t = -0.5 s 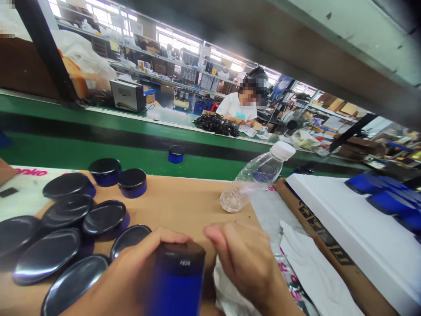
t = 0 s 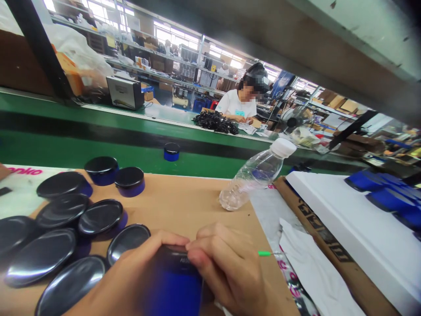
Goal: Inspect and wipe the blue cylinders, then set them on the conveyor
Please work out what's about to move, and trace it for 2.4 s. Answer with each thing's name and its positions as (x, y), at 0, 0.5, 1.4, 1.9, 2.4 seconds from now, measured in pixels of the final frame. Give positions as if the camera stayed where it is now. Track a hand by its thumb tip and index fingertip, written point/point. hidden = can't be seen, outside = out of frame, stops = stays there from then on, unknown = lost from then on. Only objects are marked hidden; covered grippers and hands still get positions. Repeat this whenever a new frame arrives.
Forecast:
blue cylinder with black cap: (176, 281) (173, 278) (172, 262) (171, 264) (183, 261)
crumpled white wiping cloth: (225, 309) (222, 281) (223, 250) (220, 247) (209, 304)
left hand: (175, 300)/(188, 250) (175, 303)/(186, 244) (161, 264)/(166, 231) unknown
right hand: (186, 258)/(187, 259) (182, 261)/(186, 254) (174, 310)/(154, 232) (179, 253)/(158, 242) (199, 235)/(166, 218)

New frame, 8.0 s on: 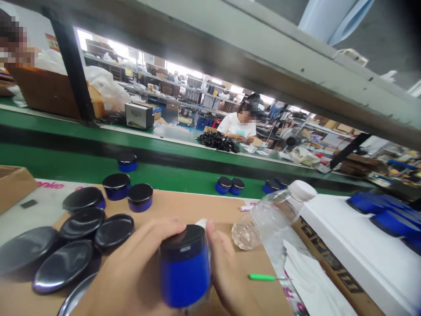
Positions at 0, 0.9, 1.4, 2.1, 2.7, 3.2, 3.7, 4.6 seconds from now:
blue cylinder with black cap: (185, 265) (176, 249) (193, 264) (192, 254) (189, 242) (191, 245) (194, 246) (191, 239)
left hand: (182, 267)/(187, 232) (165, 256)/(173, 219) (188, 264)/(191, 227) (178, 264)/(190, 228) (175, 244)/(185, 218) (174, 257)/(183, 236) (185, 257)/(192, 227) (182, 244)/(181, 220)

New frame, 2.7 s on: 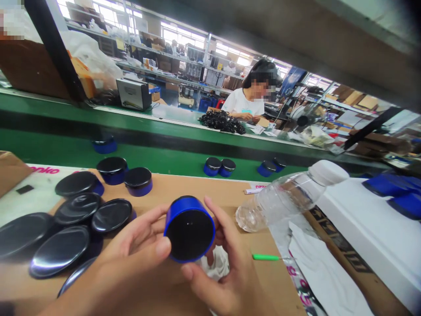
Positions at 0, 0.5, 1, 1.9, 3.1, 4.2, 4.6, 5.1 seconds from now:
blue cylinder with black cap: (189, 230) (201, 232) (207, 235) (200, 229) (187, 227) (196, 242) outside outside
left hand: (172, 235)/(184, 204) (173, 244)/(184, 221) (185, 247)/(193, 213) (180, 234)/(181, 206) (173, 227)/(180, 206) (162, 231)/(187, 214) (157, 218)/(187, 210) (187, 231)/(202, 234)
right hand: (180, 268)/(200, 201) (203, 267)/(197, 199) (208, 252)/(203, 197) (212, 240)/(214, 193) (225, 257)/(232, 196) (188, 261)/(200, 214) outside/(191, 284) outside/(187, 289)

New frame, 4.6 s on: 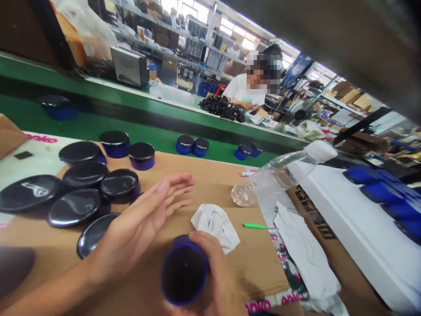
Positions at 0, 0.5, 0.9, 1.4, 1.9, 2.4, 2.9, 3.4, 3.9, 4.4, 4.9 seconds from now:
blue cylinder with black cap: (185, 270) (182, 270) (190, 272) (187, 270) hidden (157, 94) (137, 123) (127, 118) stops
blue cylinder with black cap: (185, 144) (185, 144) (185, 144) (185, 144) (185, 144) (185, 144) (185, 144) (162, 139) (182, 187) (183, 195) (183, 196)
left hand: (172, 175)/(192, 179) (195, 191)/(203, 201) (199, 281)/(211, 229) (202, 217)/(206, 216) (204, 203)/(212, 199) (169, 204)/(177, 186) (173, 212)/(186, 207) (177, 219)/(192, 220) (179, 212)/(163, 147) (181, 201)/(183, 172) (178, 199)/(189, 173)
right hand: (173, 287)/(193, 238) (174, 294)/(190, 242) (178, 294)/(191, 238) (173, 297)/(196, 236) (195, 232)/(214, 190) (157, 114)/(172, 84) (146, 133)/(153, 124) (158, 145)/(166, 137) (193, 150)/(163, 182) (222, 170)/(200, 176) (205, 189)/(193, 166)

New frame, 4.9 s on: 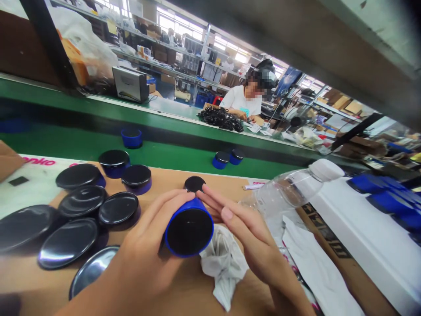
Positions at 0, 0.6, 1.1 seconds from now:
blue cylinder with black cap: (189, 228) (180, 218) (188, 229)
left hand: (182, 227)/(193, 197) (177, 220)/(182, 188) (175, 230)/(190, 197)
right hand: (211, 218)/(197, 189) (205, 261)/(193, 200) (193, 248)/(197, 192)

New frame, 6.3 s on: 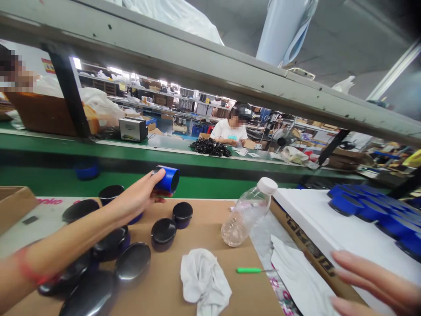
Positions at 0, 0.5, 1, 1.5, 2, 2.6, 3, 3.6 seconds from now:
blue cylinder with black cap: (166, 180) (178, 267) (181, 274) (213, 257) (215, 259) (184, 286) (186, 290) (187, 289)
left hand: (166, 171)/(171, 178) (179, 220)/(193, 235) (183, 218)/(187, 235) (192, 269)/(201, 274) (190, 278)/(200, 280) (187, 295)/(187, 248) (176, 254)/(191, 249) (182, 295)/(188, 251)

